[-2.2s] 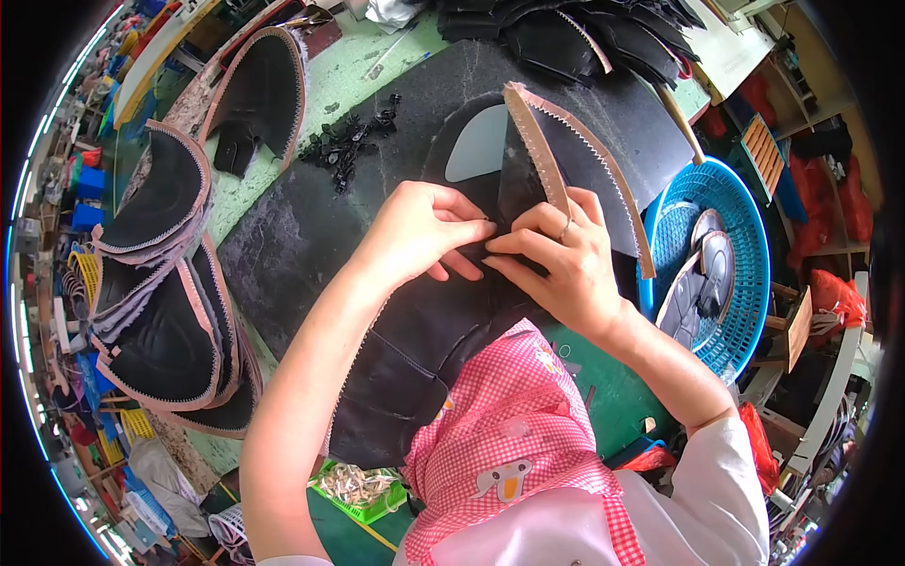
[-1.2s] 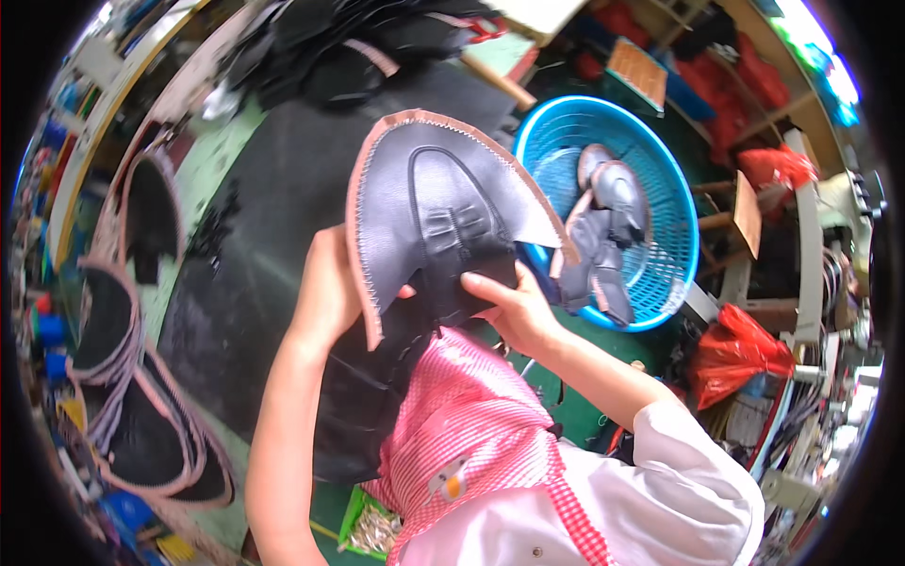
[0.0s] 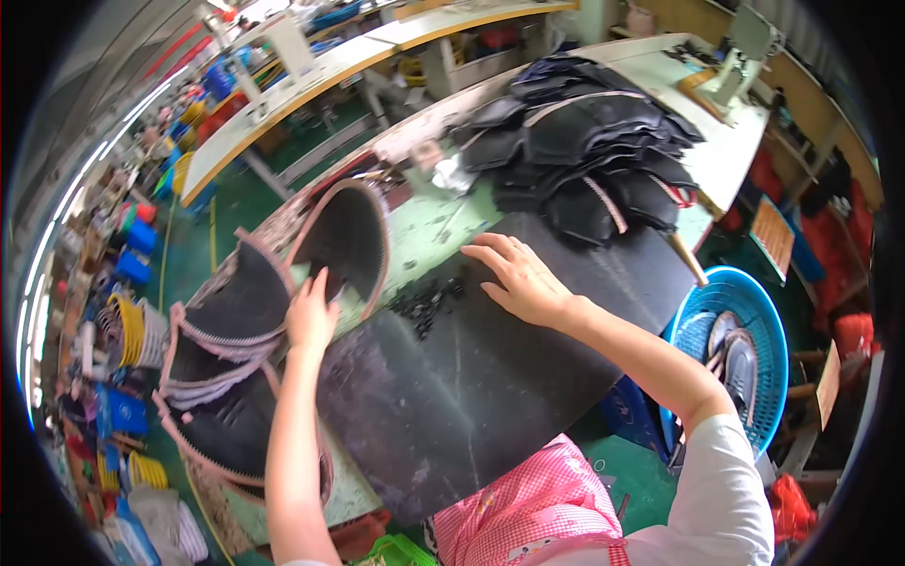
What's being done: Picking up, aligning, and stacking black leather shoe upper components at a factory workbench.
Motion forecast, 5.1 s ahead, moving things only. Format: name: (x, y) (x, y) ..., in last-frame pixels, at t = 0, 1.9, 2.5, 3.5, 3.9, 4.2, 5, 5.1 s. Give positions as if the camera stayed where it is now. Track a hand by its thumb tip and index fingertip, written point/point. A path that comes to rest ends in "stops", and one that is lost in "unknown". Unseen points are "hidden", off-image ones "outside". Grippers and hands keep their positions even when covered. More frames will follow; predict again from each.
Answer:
black leather shoe vamp with tan trim: (344, 243) (344, 243) (344, 243) (344, 243) (344, 243) (377, 229) (535, 340) (542, 335)
long black leather heel piece with tan trim: (587, 125) (425, 421) (420, 455) (429, 455) (433, 462) (441, 466) (419, 459) (420, 459)
small black buckle loop: hidden hidden (490, 358) (457, 367) (460, 372) hidden hidden hidden
left hand: (334, 304)/(324, 267) (437, 422)/(422, 376) (448, 380)/(445, 373) (455, 381)/(452, 375) (449, 375)/(447, 370) (442, 366)/(437, 366) (427, 375)/(421, 371) (428, 375)/(422, 371)
right hand: (498, 281)/(476, 245) (488, 267)/(478, 254) (493, 357)/(483, 350) (465, 365)/(461, 355) (463, 378)/(451, 355) (412, 212)/(438, 212) (578, 339)/(558, 291) (536, 376)/(504, 328)

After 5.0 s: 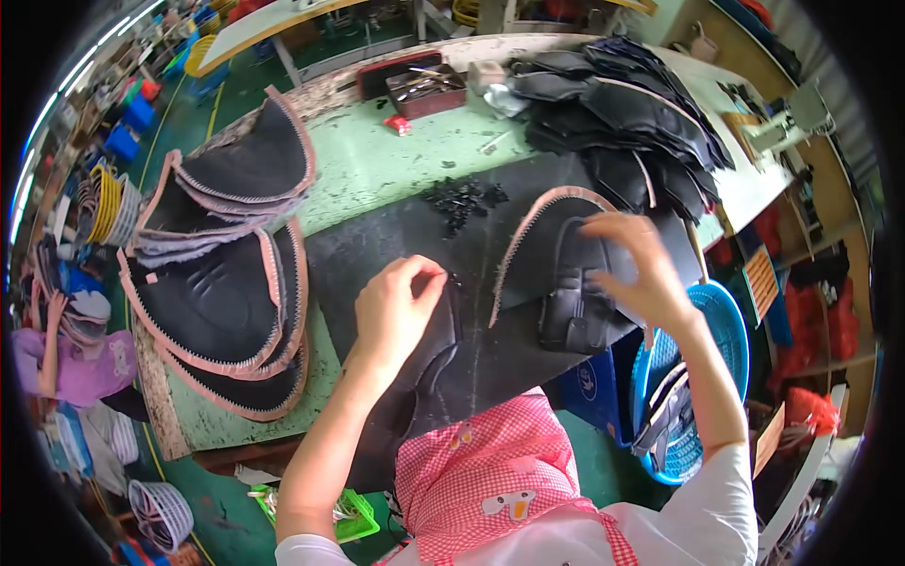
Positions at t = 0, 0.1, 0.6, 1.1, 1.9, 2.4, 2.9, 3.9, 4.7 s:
black leather shoe vamp with tan trim: (573, 262) (577, 260) (588, 266) (587, 266) (585, 269) (596, 268) (581, 270) (564, 270) (566, 269)
long black leather heel piece with tan trim: (407, 371) (409, 370) (398, 355) (398, 355) (398, 355) (398, 355) (400, 372) (435, 370) (434, 373)
left hand: (439, 276)/(433, 272) (442, 276)/(435, 271) (539, 286)/(531, 270) (558, 296)/(550, 288) (558, 294)/(551, 283) (554, 295)/(551, 288) (452, 279)/(447, 272) (495, 288)/(498, 289) (496, 287)/(496, 294)
right hand: (599, 280)/(598, 226) (552, 305)/(540, 244) (573, 268)/(573, 246) (594, 281)/(596, 280) (586, 270)/(571, 267) (567, 304)/(565, 283) (548, 308)/(552, 296) (525, 314)/(523, 302) (521, 313)/(515, 303)

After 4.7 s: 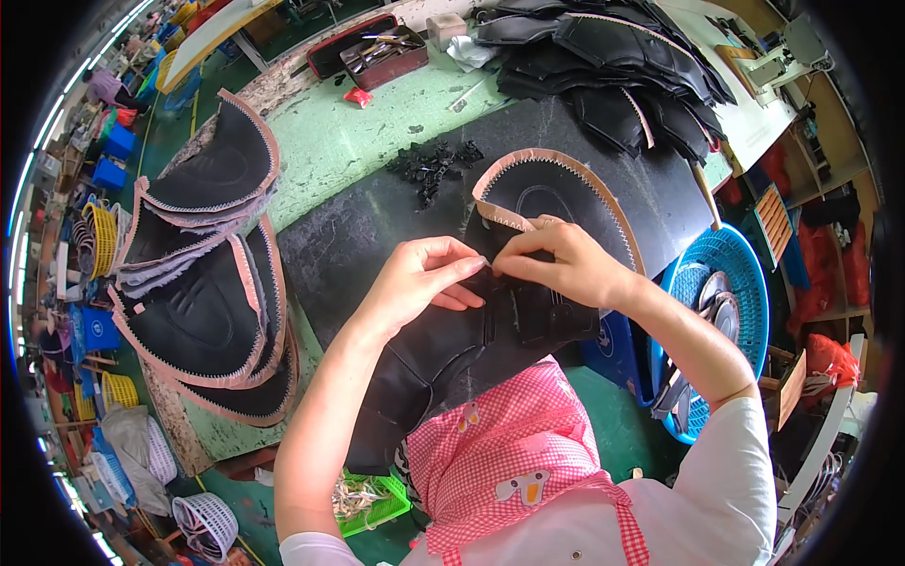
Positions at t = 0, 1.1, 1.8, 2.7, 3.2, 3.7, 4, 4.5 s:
black leather shoe vamp with tan trim: (554, 226) (553, 223) (559, 228) (562, 251) (563, 251) (566, 251) (559, 238) (562, 246)
left hand: (476, 257)/(480, 264) (508, 276)/(501, 268) (493, 270)/(495, 265) (485, 289)/(490, 276) (490, 287)/(493, 281) (499, 277)/(497, 279) (494, 262)/(495, 269) (501, 268)/(499, 270)
right hand: (507, 282)/(501, 271) (528, 278)/(504, 245) (523, 283)/(523, 268) (512, 301)/(519, 292) (514, 298)/(518, 282) (519, 303)/(522, 279) (521, 296)/(513, 274) (526, 303)/(526, 287)

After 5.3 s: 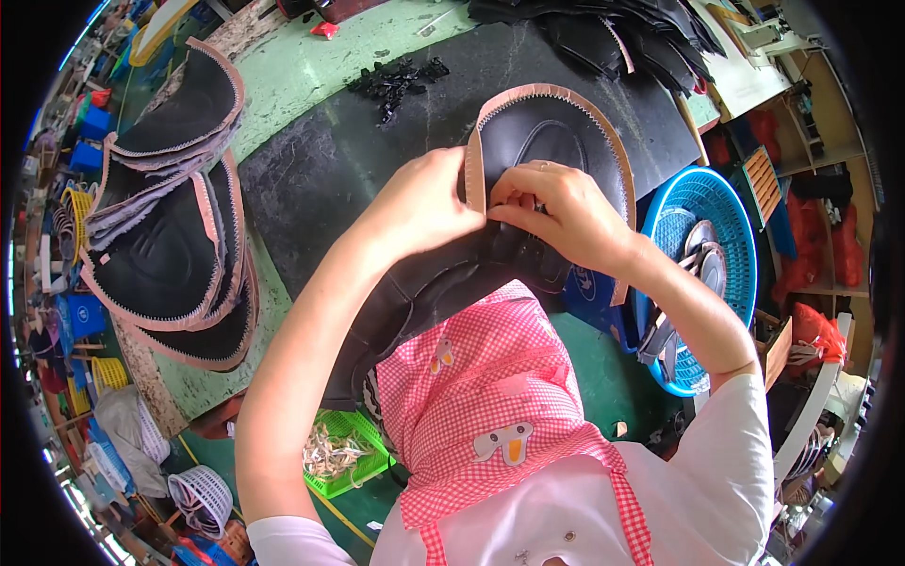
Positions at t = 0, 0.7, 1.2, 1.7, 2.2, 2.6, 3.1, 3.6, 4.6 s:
black leather shoe vamp with tan trim: (549, 170) (559, 168) (559, 171) (554, 190) (555, 189) (553, 180) (545, 175) (547, 173) (545, 162)
long black leather heel piece with tan trim: (417, 290) (409, 283) (399, 281) (388, 281) (394, 282) (412, 280) (391, 275) stops
left hand: (484, 212)/(478, 183) (464, 234)/(476, 173) (514, 145)/(486, 110) (517, 150)/(520, 106) (512, 140)/(509, 108) (464, 149)/(465, 123) (446, 295)/(444, 243) (443, 287)/(436, 251) (444, 291)/(444, 259)
right hand: (503, 215)/(504, 201) (544, 283)/(528, 233) (496, 222)/(506, 204) (520, 332)/(536, 331) (562, 271)/(548, 286) (550, 351)/(554, 342) (499, 297)/(481, 249) (497, 293)/(487, 233) (508, 220)/(520, 213)

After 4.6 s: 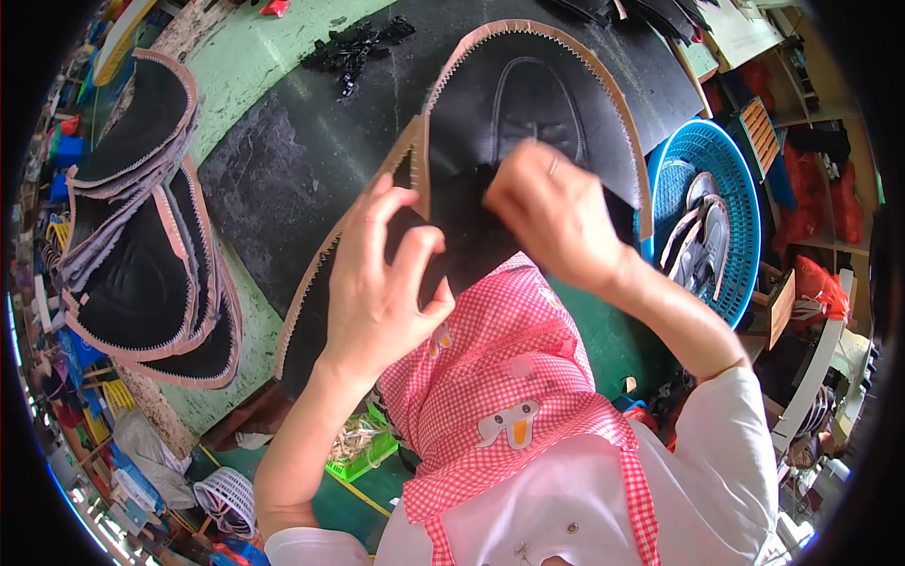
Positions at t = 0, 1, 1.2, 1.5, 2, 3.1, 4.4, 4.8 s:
black leather shoe vamp with tan trim: (534, 125) (532, 122) (530, 117) (542, 100) (557, 111) (531, 112) (540, 120) (551, 120)
long black leather heel piece with tan trim: (375, 266) (393, 249) (393, 241) (386, 246) (411, 249) (425, 271) (413, 284) (408, 286)
left hand: (434, 277)/(430, 245) (444, 255)/(415, 241) (445, 253)/(415, 241) (447, 259)/(417, 194) (444, 153)/(456, 119) (505, 158)/(502, 150) (475, 147)/(477, 155) (475, 153)/(475, 162)
right hand: (498, 192)/(510, 184) (416, 136)/(434, 106) (402, 118)/(423, 98) (538, 117)/(503, 99) (565, 165)/(520, 136) (526, 186)/(525, 143) (499, 180)/(497, 164) (496, 184)/(495, 168)

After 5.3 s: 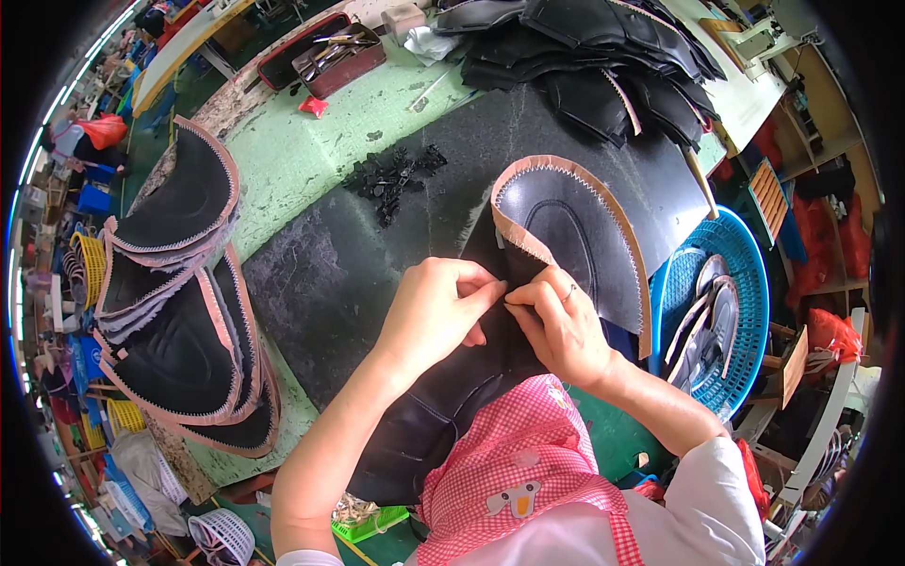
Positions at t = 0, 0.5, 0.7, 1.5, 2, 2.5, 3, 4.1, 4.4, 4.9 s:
black leather shoe vamp with tan trim: (563, 248) (561, 247) (562, 248) (562, 246) (570, 243) (555, 245) (557, 266) (699, 320) (699, 320) hidden
long black leather heel piece with tan trim: (431, 399) (426, 399) (427, 400) (428, 399) (434, 394) (429, 391) (437, 377) (681, 364) hidden hidden
stack of black leather vamps with tan trim: (184, 358) (184, 358) (184, 358) (184, 358) (184, 358) (184, 358) (184, 358) (184, 358) (203, 365) (206, 370)
left hand: (498, 287)/(494, 295) (491, 290)/(495, 292) (492, 289)/(495, 292) (496, 289)/(499, 294) (505, 294)/(503, 294) (480, 275)/(482, 282) (519, 291)/(529, 302) (237, 364)/(244, 352) (132, 392)/(122, 381) (159, 376)/(136, 376)
right hand: (513, 311)/(513, 298) (513, 313)/(512, 298) (510, 315)/(514, 300) (515, 319)/(514, 303) (519, 329)/(523, 317) (542, 401)/(543, 392) (564, 371)/(558, 343) (557, 362)/(549, 368) (503, 339)/(498, 345) (480, 330)/(479, 328)

